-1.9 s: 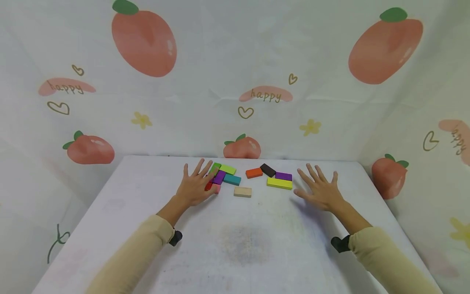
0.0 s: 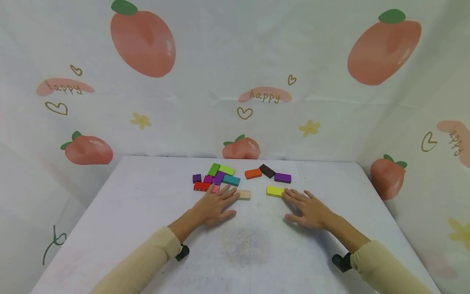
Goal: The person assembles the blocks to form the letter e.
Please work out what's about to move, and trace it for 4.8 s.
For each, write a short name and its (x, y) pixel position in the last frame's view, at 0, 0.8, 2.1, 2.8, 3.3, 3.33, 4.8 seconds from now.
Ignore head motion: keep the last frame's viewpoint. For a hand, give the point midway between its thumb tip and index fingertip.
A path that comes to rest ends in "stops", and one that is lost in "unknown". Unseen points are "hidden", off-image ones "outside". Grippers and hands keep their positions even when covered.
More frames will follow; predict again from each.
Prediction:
long yellow block: (278, 192) (276, 205) (274, 217) (275, 220) stops
right hand: (282, 206) (281, 222) (281, 235) (282, 239) stops

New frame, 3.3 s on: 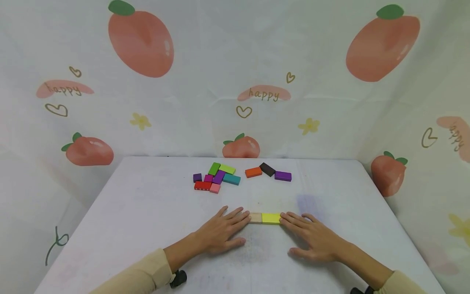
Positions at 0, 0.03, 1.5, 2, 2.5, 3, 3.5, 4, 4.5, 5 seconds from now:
small pink block: (215, 188) (215, 188) (215, 188) (215, 188) (215, 188) (215, 188) (215, 188) (217, 191) (223, 204) (231, 215)

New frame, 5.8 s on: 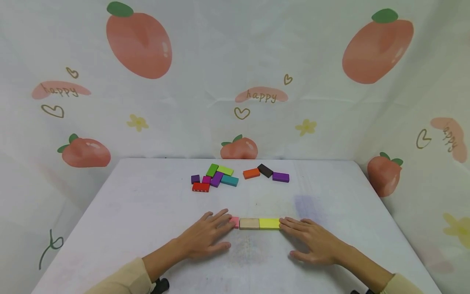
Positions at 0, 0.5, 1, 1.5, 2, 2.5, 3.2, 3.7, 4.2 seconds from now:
right hand: (282, 242) (282, 242) (282, 242) (281, 240) (282, 240) (286, 203) (280, 185) (283, 188) (286, 195)

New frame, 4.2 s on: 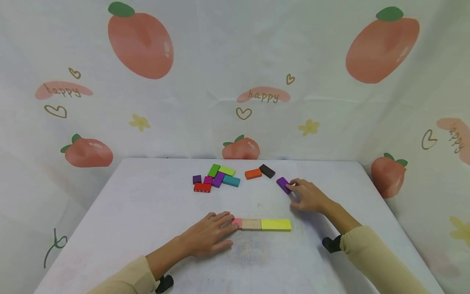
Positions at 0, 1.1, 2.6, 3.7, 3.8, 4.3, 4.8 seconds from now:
purple rectangular block: (284, 185) (286, 201) (286, 210) stops
right hand: (288, 196) (291, 218) (291, 228) (285, 191) (282, 187) (271, 180) (271, 182)

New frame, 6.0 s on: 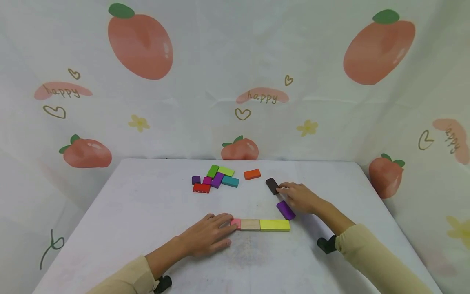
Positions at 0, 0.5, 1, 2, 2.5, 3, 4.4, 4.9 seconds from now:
right hand: (280, 194) (282, 202) (282, 203) (285, 211) (284, 200) (277, 201) (277, 206) (285, 221)

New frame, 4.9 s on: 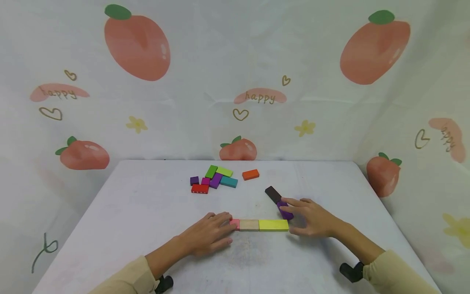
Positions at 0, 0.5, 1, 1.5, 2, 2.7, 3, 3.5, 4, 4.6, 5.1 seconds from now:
orange block: (250, 174) (250, 174) (250, 174) (250, 174) (251, 174) (251, 176) (251, 179) (252, 185) (254, 186) stops
left hand: (233, 237) (233, 234) (239, 203) (243, 185) (248, 184) (248, 186) (247, 189) (247, 195) unknown
right hand: (283, 221) (288, 240) stops

